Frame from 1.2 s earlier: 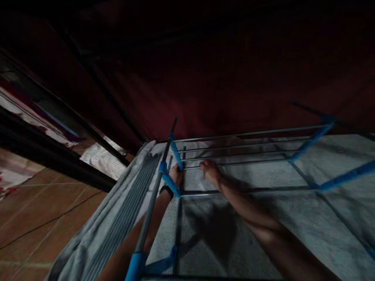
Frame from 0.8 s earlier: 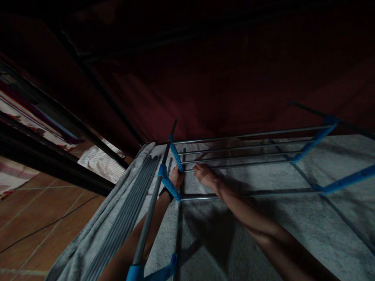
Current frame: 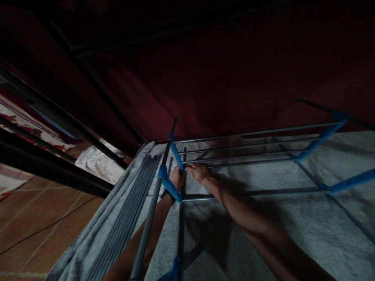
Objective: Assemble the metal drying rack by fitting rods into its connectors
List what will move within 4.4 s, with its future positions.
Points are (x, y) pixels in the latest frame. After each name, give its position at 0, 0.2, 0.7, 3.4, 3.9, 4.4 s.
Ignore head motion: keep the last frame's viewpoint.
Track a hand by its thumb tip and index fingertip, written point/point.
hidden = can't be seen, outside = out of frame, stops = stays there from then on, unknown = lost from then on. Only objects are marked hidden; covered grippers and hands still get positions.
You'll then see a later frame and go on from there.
metal rack frame with blue connectors: (249, 194) (249, 194) (250, 194) (288, 243) (273, 225) (285, 247)
left hand: (184, 172)/(185, 167) (185, 172)/(185, 166) (185, 172)/(185, 167) (180, 233)/(177, 225) (173, 225)/(171, 217) (170, 224)/(169, 221)

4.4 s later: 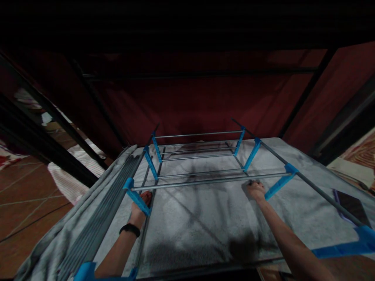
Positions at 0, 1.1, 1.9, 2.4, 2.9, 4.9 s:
gray metal rod: hidden hidden (115, 209) (122, 207) (129, 205) hidden
left hand: (149, 196)/(148, 193) (118, 212)/(120, 209) (120, 212)/(122, 211) unknown
right hand: (248, 185)/(251, 184) (232, 204)/(228, 197) unknown

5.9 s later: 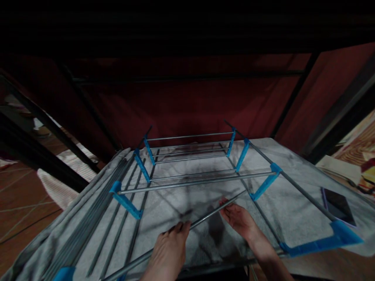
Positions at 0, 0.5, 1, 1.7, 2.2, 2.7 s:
gray metal rod: (187, 229) (200, 204) (204, 203) (204, 177) (200, 185) (214, 194)
left hand: (175, 240)/(189, 223) (181, 215)/(189, 209) (184, 212)/(191, 206) unknown
right hand: (228, 209)/(225, 202) (220, 196)/(219, 198) (197, 208)/(192, 207) (183, 178)/(181, 178) (185, 184)/(185, 185) (190, 202)/(187, 204)

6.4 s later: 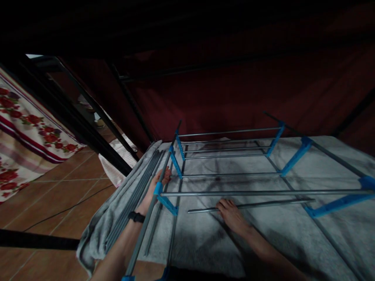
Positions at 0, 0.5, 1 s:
gray metal rod: (249, 205) (247, 177) (243, 172)
left hand: (170, 178)/(169, 169) (175, 171)/(175, 163) unknown
right hand: (220, 213)/(215, 210) (210, 177)/(207, 177) (206, 171)/(203, 171)

